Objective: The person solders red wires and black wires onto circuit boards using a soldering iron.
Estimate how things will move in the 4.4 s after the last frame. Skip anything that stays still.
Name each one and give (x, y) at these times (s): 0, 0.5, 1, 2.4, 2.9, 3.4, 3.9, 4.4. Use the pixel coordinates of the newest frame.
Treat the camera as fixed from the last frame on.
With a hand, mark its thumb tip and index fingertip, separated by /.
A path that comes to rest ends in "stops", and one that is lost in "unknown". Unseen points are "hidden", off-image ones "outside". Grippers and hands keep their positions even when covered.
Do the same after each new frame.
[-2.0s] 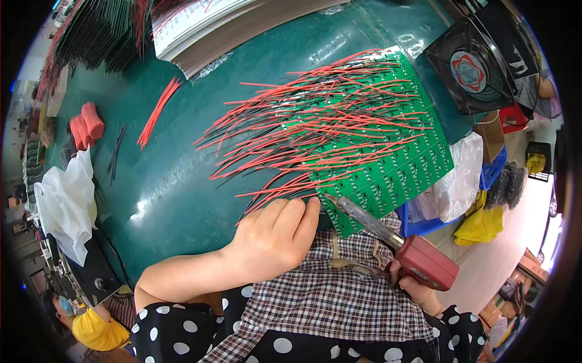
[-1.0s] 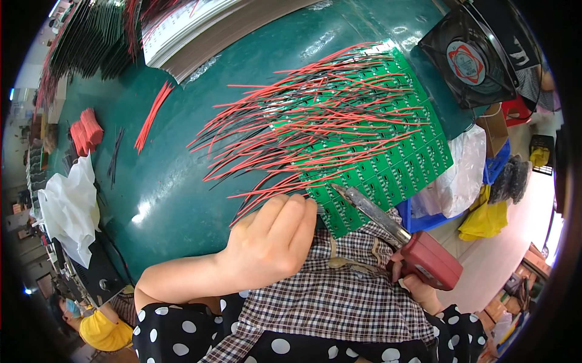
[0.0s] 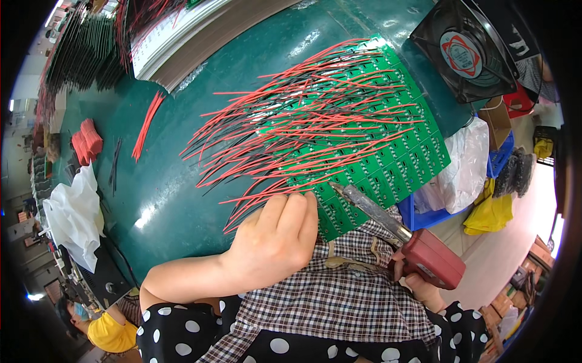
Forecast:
red-handled soldering iron: (418, 249) (418, 248) (415, 251) (421, 247) (430, 241) (431, 242) (428, 243) (444, 231)
left hand: (294, 222)/(302, 196) (306, 213)/(317, 187) (306, 205)/(314, 186) (317, 208)/(335, 177) (321, 206)/(337, 173) (330, 201)/(348, 168) (335, 188)/(342, 171) (331, 196)/(349, 165)
right hand: (395, 280)/(399, 249) (398, 277)/(405, 241) (389, 281)/(412, 234) (399, 277)/(415, 236) (415, 275)/(417, 236) (413, 273)/(417, 244) (409, 272)/(417, 241) (426, 264)/(425, 235)

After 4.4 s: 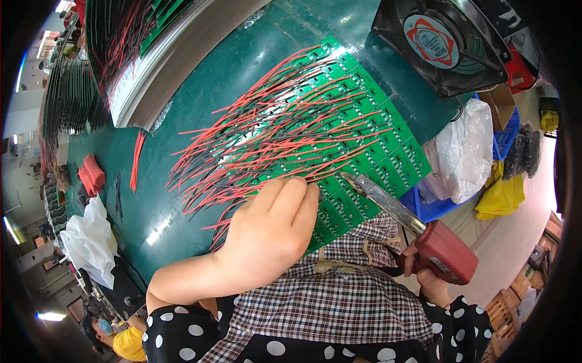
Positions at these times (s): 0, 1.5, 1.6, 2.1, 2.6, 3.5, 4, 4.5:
red-handled soldering iron: (432, 240) (424, 246) (430, 245) (441, 235) (429, 247) (446, 233) (436, 246) (457, 227)
left hand: (296, 216)/(311, 185) (311, 212)/(326, 181) (310, 211)/(326, 180) (318, 201)/(336, 174) (322, 201)/(338, 171) (336, 193)/(355, 163) (336, 192)/(354, 159) (346, 188)/(361, 157)
right hand: (409, 276)/(412, 243) (402, 275)/(418, 235) (412, 282)/(413, 243) (425, 275)/(423, 235) (410, 269)/(428, 234) (431, 271)/(427, 239) (412, 266)/(430, 233) (449, 260)/(432, 233)

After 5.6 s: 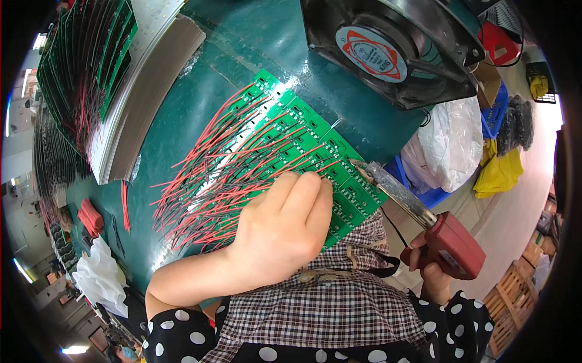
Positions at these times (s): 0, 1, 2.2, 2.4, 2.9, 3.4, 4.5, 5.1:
red-handled soldering iron: (441, 232) (431, 243) (452, 254) (452, 257) (456, 248) (459, 253) (455, 242) (414, 256)
small bunch of red wires: (125, 207) (125, 207) (125, 207) (125, 207) (125, 207) (143, 179) (119, 230) (240, 304)
left hand: (310, 209)/(322, 178) (319, 196)/(331, 168) (310, 257)/(317, 246) (204, 216)/(207, 207) (111, 232)/(106, 221) (144, 187)/(135, 173) (114, 224)/(113, 215) (242, 306)/(260, 300)
right hand: (430, 272)/(423, 226) (405, 272)/(422, 235) (426, 289)/(447, 237) (426, 289)/(450, 248) (431, 268)/(447, 242) (433, 271)/(450, 243) (436, 262)/(447, 239) (384, 272)/(411, 248)

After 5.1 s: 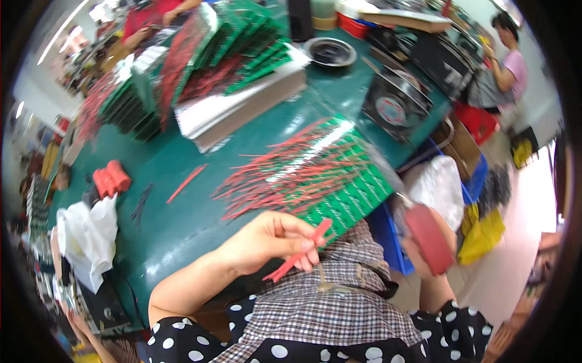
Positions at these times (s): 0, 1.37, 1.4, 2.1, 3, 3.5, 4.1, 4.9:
red-handled soldering iron: (420, 222) (353, 242) (353, 242) (363, 228) (408, 243) (404, 265) (409, 276) (401, 276)
small bunch of red wires: (300, 251) (328, 279) (328, 280) (335, 274) (324, 240) (292, 230) (307, 246) (307, 243)
left hand: (309, 244)/(322, 243) (351, 260)/(356, 257) (351, 261)/(356, 259) (354, 264)/(360, 264) (320, 244)/(327, 231) (284, 244)/(288, 227) (292, 257)/(299, 240) (293, 254)/(299, 237)
right hand: (402, 243)/(417, 216) (353, 268)/(354, 220) (353, 269)/(353, 221) (359, 264)/(364, 211) (392, 261)/(401, 232) (386, 291)/(391, 264) (390, 304)/(393, 283) (385, 306)/(389, 275)

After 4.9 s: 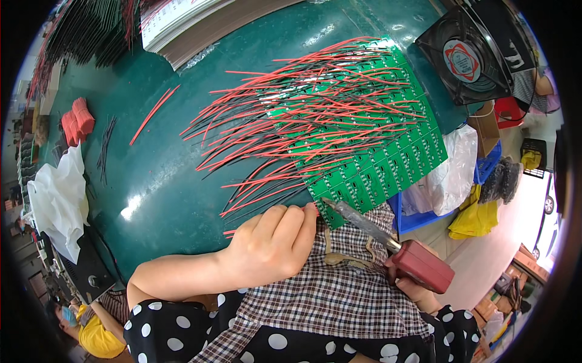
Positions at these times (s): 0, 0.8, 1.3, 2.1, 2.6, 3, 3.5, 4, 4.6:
red-handled soldering iron: (410, 258) (417, 253) (411, 254) (420, 250) (414, 257) (410, 257) (412, 256) (409, 256) (416, 253)
small bunch of red wires: (315, 211) (325, 210) (235, 229) (336, 202) (340, 201) (340, 200) (339, 200) (339, 200) (350, 192)
left hand: (295, 226)/(307, 206) (301, 228)/(315, 204) (304, 224)/(321, 199) (311, 217)/(326, 193) (320, 211)/(333, 194) (320, 209)/(332, 193) (319, 210)/(331, 193) (318, 212)/(332, 192) (324, 205)/(346, 184)
right hand: (386, 289)/(397, 252) (397, 282)/(403, 247) (389, 282)/(400, 243) (399, 279)/(402, 250) (395, 285)/(397, 256) (395, 282)/(400, 247) (393, 284)/(403, 244) (386, 285)/(405, 243) (395, 281)/(404, 249)

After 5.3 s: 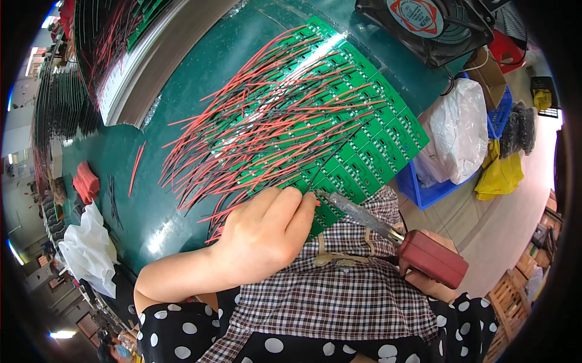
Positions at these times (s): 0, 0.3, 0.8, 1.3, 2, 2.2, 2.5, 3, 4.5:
red-handled soldering iron: (416, 250) (427, 241) (427, 241) (425, 242) (436, 233) (434, 235) (431, 237) (445, 228) (450, 224)
small bunch of red wires: (316, 202) (315, 203) (328, 192) (328, 192) (342, 178) (341, 179) (341, 179) (355, 174) (368, 150)
left hand: (291, 220)/(308, 196) (297, 215)/(305, 197) (304, 212)/(321, 185) (305, 208)/(321, 186) (320, 198)/(331, 174) (320, 198)/(330, 174) (321, 196)/(329, 175) (329, 194)/(342, 170) (340, 177)/(362, 151)
right hand: (393, 281)/(409, 232) (400, 274)/(408, 242) (404, 269)/(410, 239) (403, 274)/(412, 235) (418, 265)/(416, 243) (412, 268)/(417, 236) (413, 266)/(422, 230) (429, 263)/(423, 233) (425, 258)/(428, 233)

